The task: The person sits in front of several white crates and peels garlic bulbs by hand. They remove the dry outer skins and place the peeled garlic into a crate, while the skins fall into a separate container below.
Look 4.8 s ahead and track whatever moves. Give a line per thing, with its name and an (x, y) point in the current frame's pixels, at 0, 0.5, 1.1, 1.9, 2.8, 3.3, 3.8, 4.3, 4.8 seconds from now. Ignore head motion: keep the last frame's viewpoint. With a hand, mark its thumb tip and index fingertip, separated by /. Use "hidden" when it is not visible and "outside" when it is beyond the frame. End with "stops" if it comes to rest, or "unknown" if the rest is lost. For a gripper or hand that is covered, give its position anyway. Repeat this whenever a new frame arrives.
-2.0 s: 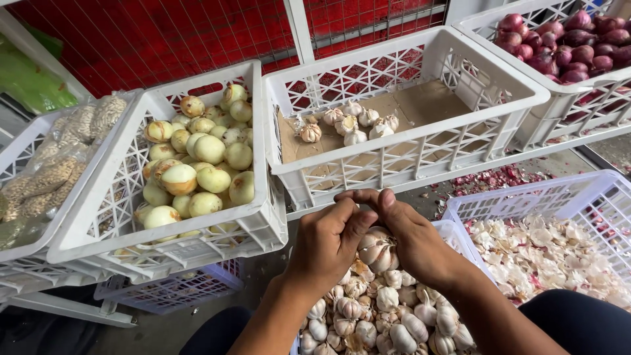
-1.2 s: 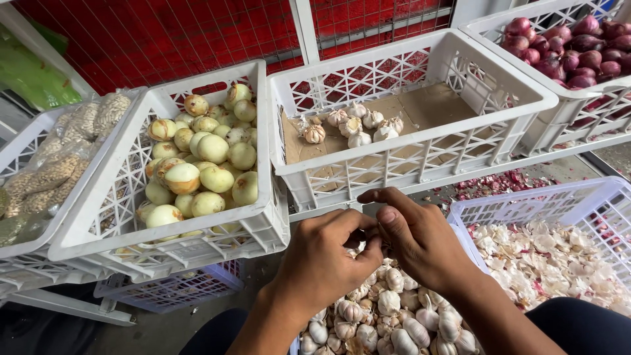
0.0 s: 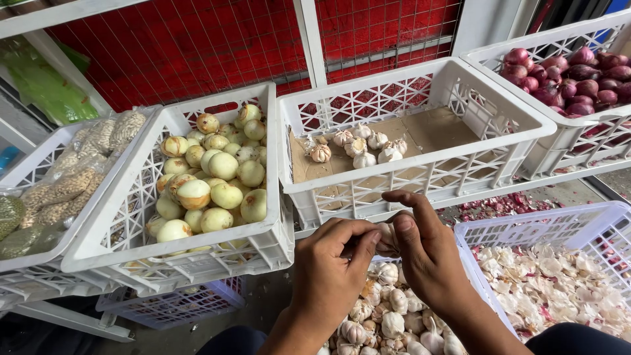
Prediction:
pinkish-white garlic bulb: (386, 238) (389, 241) (394, 232) (395, 244) (437, 153) (414, 141) (376, 146) stops
left hand: (376, 234)/(373, 226) (379, 241)/(379, 223) (392, 246)/(381, 225) (381, 227)/(378, 245) (396, 311)/(389, 309) (376, 303)/(382, 296) (353, 290)/(352, 288) (350, 305)/(352, 298) (378, 298)/(374, 271)
right hand: (400, 214)/(389, 200) (399, 219)/(388, 209) (419, 203)/(384, 215) (400, 202)/(374, 227) (444, 148)/(424, 152) (431, 155)/(422, 141) (394, 258)/(391, 253) (395, 310)/(380, 287) (373, 276)/(384, 263)

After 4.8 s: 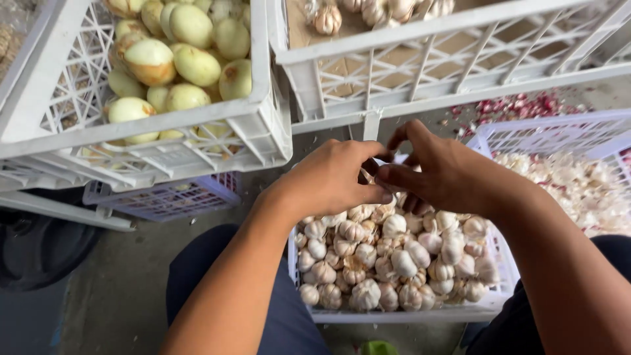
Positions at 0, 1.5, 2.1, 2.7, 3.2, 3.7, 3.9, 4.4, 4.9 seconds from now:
garlic bulb with exposed pink cloves: (380, 178) (421, 134) (420, 119) (424, 117) (577, 64) outside outside (509, 131) (446, 149)
left hand: (385, 197)/(383, 167) (413, 143)/(397, 158) (404, 125)/(392, 166) (404, 134)/(392, 168) (430, 149)/(395, 184) (556, 157)/(543, 152) (515, 176)/(552, 128) (478, 176)/(473, 119) (440, 164)/(425, 147)
right hand: (382, 172)/(395, 159) (449, 70)/(417, 146) (444, 69)/(405, 127) (439, 96)/(425, 90) outside/(564, 43) outside outside (529, 98)/(501, 138) (459, 105)/(429, 137)

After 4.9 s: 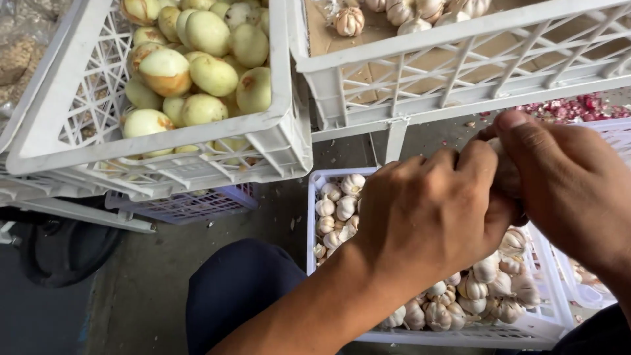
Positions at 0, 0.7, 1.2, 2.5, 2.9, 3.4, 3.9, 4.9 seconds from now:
garlic bulb with exposed pink cloves: (504, 166) outside outside (585, 122) (566, 119) (554, 121) (540, 122) (517, 174)
thin dry garlic stem: hidden (413, 139) (520, 175) hidden hidden hidden hidden hidden
left hand: (499, 185)/(481, 165) (410, 154)/(405, 187) (503, 192)/(495, 183) (549, 148)/(599, 93) (567, 149)/(574, 117) (568, 163)/(566, 135) (480, 101)/(482, 94) (528, 173)/(531, 143)
right hand: (520, 116)/(478, 150) (626, 70)/(583, 107) outside/(580, 105) (608, 73)/(540, 99) (598, 73)/(529, 102) (591, 72)/(507, 111) (617, 62)/(529, 100) (630, 61)/(528, 175)

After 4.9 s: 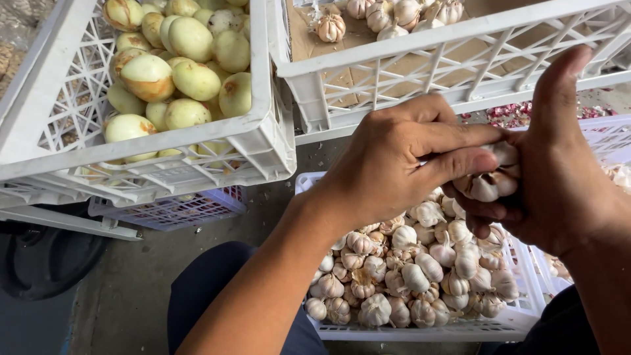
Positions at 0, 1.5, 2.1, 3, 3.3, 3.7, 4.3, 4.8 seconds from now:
garlic bulb with exposed pink cloves: (488, 172) (446, 152) (440, 153) (447, 138) (437, 147) (602, 75) (532, 116) (490, 120)
brownish garlic clove: hidden hidden (410, 128) (329, 3) hidden hidden hidden hidden
left hand: (496, 170)/(499, 141) (469, 124)/(446, 138) (404, 81)/(445, 130) (361, 0)/(331, 22) outside (452, 175)/(429, 174) (442, 277)/(437, 276) (453, 274)/(452, 269)
right hand: (586, 60)/(500, 172) (445, 168)/(438, 165) (443, 171)/(428, 154) (433, 152)/(443, 131) (417, 160)/(429, 143) (553, 94)/(564, 103) (511, 123)/(515, 122) (469, 133)/(498, 131)

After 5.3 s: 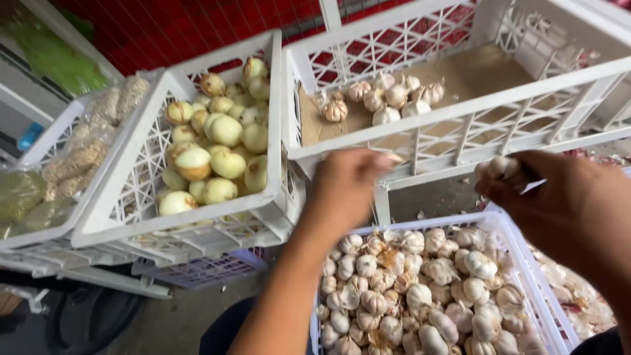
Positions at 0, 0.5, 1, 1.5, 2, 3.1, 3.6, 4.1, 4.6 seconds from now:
garlic bulb with exposed pink cloves: (499, 174) (470, 185) (459, 178) (507, 175) (564, 172) (422, 173) (410, 175) (395, 168) (404, 172)
left hand: (391, 162)/(390, 174) (334, 108)/(341, 133) (426, 182)/(421, 190) (478, 287)/(484, 286) (494, 346)/(504, 353) (413, 164)/(416, 162) (407, 158)/(422, 174) (374, 143)/(406, 176) (386, 148)/(411, 179)
right hand: (469, 174)/(495, 181) (459, 188)/(473, 188) (453, 191)/(472, 186) unknown

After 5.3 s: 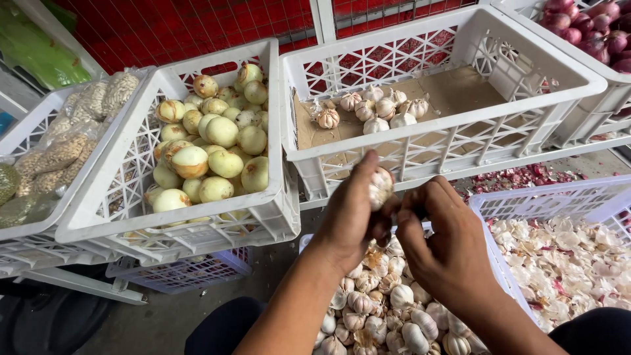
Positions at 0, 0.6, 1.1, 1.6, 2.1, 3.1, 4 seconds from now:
garlic bulb with exposed pink cloves: (379, 187) (322, 121) hidden hidden hidden (345, 158) (345, 158)
white papery garlic bulb: hidden hidden hidden hidden hidden (422, 244) (405, 232)
left hand: (371, 153)/(393, 176) (331, 141)/(317, 113) (335, 138)/(332, 132) (378, 278)/(387, 275) (373, 328)/(371, 306) (401, 249)/(399, 239) (408, 255)/(405, 246)
right hand: (412, 214)/(412, 213) (373, 233)/(379, 228) (373, 241)/(379, 233) (412, 326)/(413, 321) outside/(410, 333) (426, 254)/(423, 219) (407, 253)/(401, 210)

